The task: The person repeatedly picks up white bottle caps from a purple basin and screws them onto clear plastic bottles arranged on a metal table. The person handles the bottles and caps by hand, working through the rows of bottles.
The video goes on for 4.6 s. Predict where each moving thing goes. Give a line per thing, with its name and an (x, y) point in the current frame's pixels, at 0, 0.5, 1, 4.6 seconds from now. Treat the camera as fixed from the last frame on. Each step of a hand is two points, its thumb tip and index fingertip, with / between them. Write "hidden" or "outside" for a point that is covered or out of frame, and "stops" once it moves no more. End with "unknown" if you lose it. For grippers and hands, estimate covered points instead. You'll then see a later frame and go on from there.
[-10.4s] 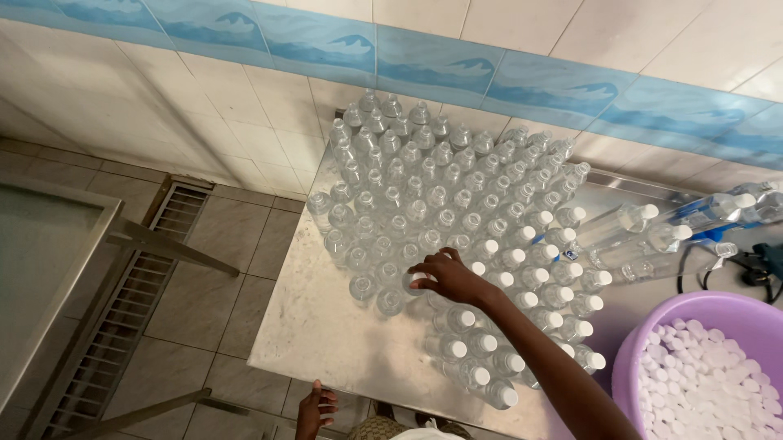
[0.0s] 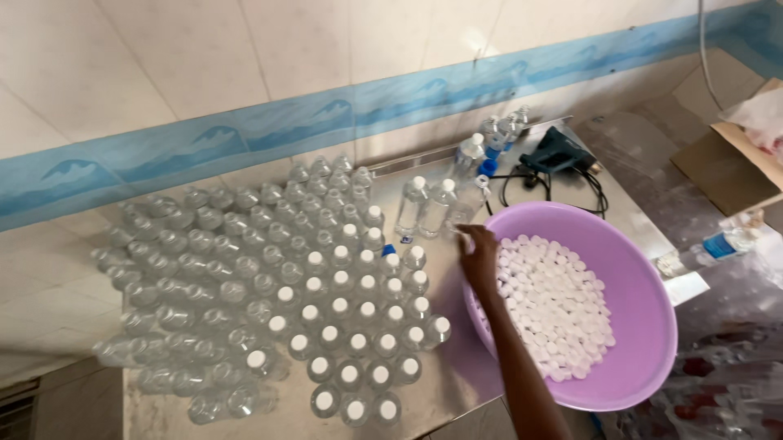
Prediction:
white bottle cap: hidden hidden (444, 255) (223, 395)
right hand: (457, 236)/(455, 225) (483, 282)/(483, 273) (445, 262)/(446, 247) (310, 334)/(307, 312)

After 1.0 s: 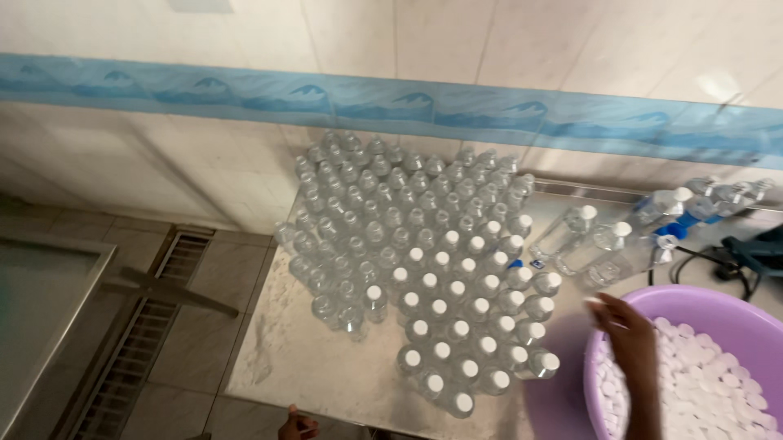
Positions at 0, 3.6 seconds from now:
white bottle cap: (592, 302) (344, 313)
left hand: (293, 395)/(299, 413) (297, 397)/(316, 412)
right hand: (589, 310)/(597, 295) (426, 305)/(431, 286)

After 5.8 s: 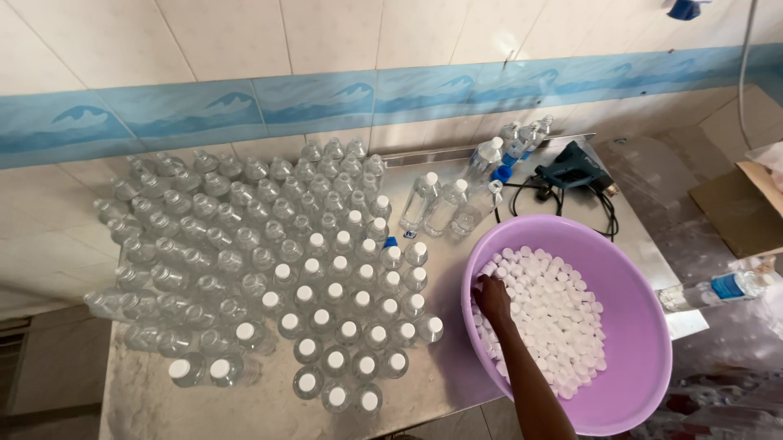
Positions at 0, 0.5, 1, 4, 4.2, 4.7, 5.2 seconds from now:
white bottle cap: hidden (572, 270) (444, 285) (206, 332) stops
white bottle cap: hidden hidden hidden hidden (414, 273) (224, 302) (223, 301)
right hand: (471, 289)/(476, 279) (578, 272)/(568, 258) (448, 294)/(447, 279) (553, 300)/(562, 295) (415, 281)/(420, 267) (223, 311)/(217, 301) (221, 307)/(221, 299)

